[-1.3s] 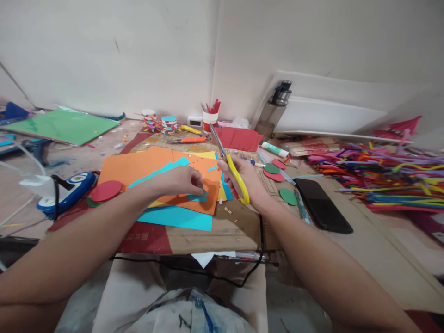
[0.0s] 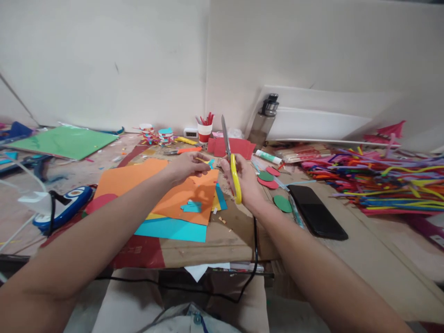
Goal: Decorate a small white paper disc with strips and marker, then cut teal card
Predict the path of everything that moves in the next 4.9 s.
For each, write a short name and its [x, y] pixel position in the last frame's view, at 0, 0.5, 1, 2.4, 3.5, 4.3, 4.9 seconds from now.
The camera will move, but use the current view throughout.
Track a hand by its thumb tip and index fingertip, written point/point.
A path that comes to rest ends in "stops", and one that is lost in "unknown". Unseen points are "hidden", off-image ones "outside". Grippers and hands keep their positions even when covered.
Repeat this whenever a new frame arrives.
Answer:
yellow-handled scissors: [232, 161] [233, 163] [233, 167] [216, 175] [216, 175] [226, 167] [226, 168]
small teal paper snippet: [211, 164] [211, 168] [215, 167] [199, 152] [197, 152] [201, 160] [198, 163]
left hand: [211, 169]/[209, 164] [212, 170]/[209, 173] [216, 169]/[213, 172] [203, 155]/[199, 160] [202, 155]/[199, 160] [206, 164]/[201, 166] [202, 168]/[194, 167]
right hand: [220, 162]/[223, 164] [214, 168]/[223, 160] [214, 173]/[220, 166] [204, 179]/[212, 185] [204, 180]/[211, 184] [210, 169]/[215, 163] [211, 171]/[215, 164]

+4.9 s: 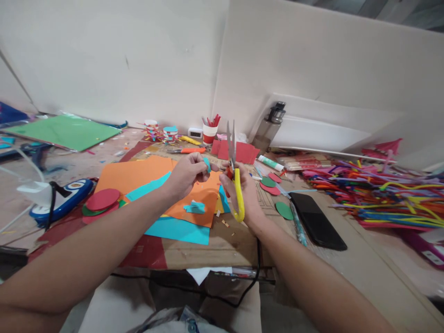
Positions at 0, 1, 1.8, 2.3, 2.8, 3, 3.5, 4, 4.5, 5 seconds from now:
yellow-handled scissors: [234, 172] [232, 173] [223, 178] [223, 178] [227, 175] [225, 177] [224, 178] [224, 178] [240, 165] [240, 165]
small teal paper snippet: [207, 165] [215, 160] [209, 153] [209, 153] [210, 154] [211, 155] [211, 155] [211, 155] [216, 165] [221, 175]
left hand: [210, 170]/[202, 168] [218, 163]/[214, 166] [213, 157]/[210, 161] [213, 156]/[210, 162] [214, 159]/[207, 162] [214, 158]/[209, 162] [213, 158]/[211, 164] [214, 158]/[210, 163] [225, 175]/[218, 177] [225, 178]/[221, 180]
right hand: [219, 174]/[223, 166] [220, 172]/[221, 169] [211, 183]/[216, 187] [211, 183]/[216, 189] [215, 176]/[218, 178] [213, 179]/[215, 182] [213, 180]/[213, 183] [212, 180]/[214, 185] [224, 167]/[230, 162] [226, 168]/[230, 162]

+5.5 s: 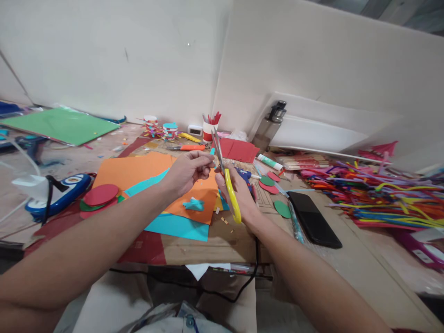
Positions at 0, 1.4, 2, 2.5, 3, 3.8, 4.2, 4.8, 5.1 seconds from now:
yellow-handled scissors: [225, 173] hidden [246, 161] [244, 163] [232, 170] [224, 173] [223, 174] [236, 169] [237, 170]
small teal paper snippet: [213, 152] [216, 156] [222, 172] [218, 164] [215, 157] [210, 153] [210, 153] [205, 185] [201, 203]
left hand: [215, 159]/[213, 160] [220, 162]/[215, 168] [227, 177]/[220, 181] [227, 177]/[223, 181] [216, 161]/[212, 165] [212, 157]/[208, 160] [213, 157]/[208, 160] [205, 186]/[201, 188] [200, 200]/[196, 202]

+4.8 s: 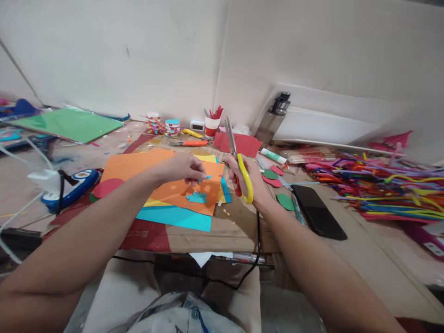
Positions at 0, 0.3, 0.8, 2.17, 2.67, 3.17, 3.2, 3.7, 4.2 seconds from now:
yellow-handled scissors: [238, 160] [244, 165] [238, 172] [233, 177] [220, 187] [210, 196] stops
small teal paper snippet: [208, 178] [204, 195] hidden hidden hidden hidden hidden hidden hidden
teal card offcut: hidden hidden hidden [178, 153] [170, 154] [163, 155] [162, 155] [164, 160] [190, 152]
long teal card strip: hidden hidden hidden [156, 173] [150, 172] [144, 171] stops
left hand: [207, 178]/[204, 181] [203, 193]/[199, 194] [201, 193]/[197, 193] [165, 167]/[158, 165] unknown
right hand: [228, 157]/[230, 170] [226, 158]/[231, 169] [223, 162]/[226, 169] [225, 163]/[227, 163] [223, 181]/[222, 175] [190, 169]/[186, 166] [185, 169]/[181, 165] [176, 173]/[173, 166] [193, 153]/[197, 155]

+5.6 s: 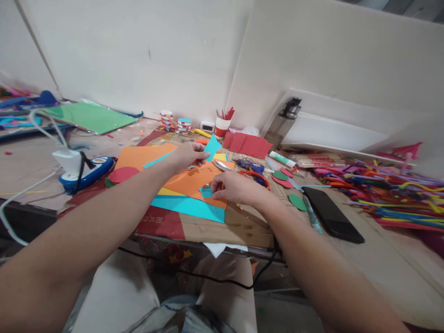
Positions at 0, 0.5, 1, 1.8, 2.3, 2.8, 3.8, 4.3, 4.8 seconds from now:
teal card offcut: [212, 148] [213, 147] [222, 156] [226, 156] stops
left hand: [211, 156]/[208, 157] [212, 153]/[208, 155] [219, 161]/[218, 166] [223, 161]/[221, 165] [226, 156]/[223, 166] [226, 162]/[222, 167] stops
right hand: [215, 196]/[214, 196] [220, 192]/[217, 193] [227, 162]/[225, 159] [231, 149]/[236, 144] [227, 156]/[229, 160] stops

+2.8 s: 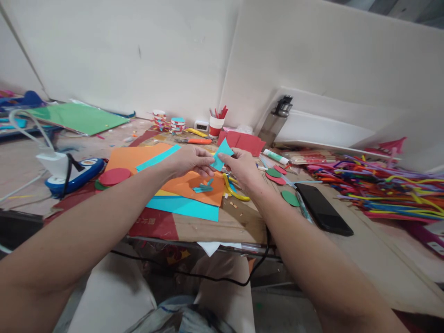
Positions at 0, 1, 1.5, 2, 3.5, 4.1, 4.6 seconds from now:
yellow-handled scissors: [229, 181] [229, 181] [229, 181] [229, 181] [229, 181] [229, 172] [228, 157]
teal card offcut: [221, 154] [221, 156] [220, 155] [220, 155] [215, 152] [199, 130] [193, 117]
left hand: [219, 161]/[216, 165] [217, 157]/[213, 163] [218, 160]/[213, 164] [219, 159]/[213, 164] [212, 157]/[206, 161] [197, 137]/[192, 141] [194, 122]/[191, 126]
right hand: [219, 154]/[222, 158] [218, 155]/[221, 160] [218, 155]/[221, 160] [217, 155]/[221, 161] [219, 149]/[221, 158] [237, 177]/[234, 165] [221, 168]/[217, 155]

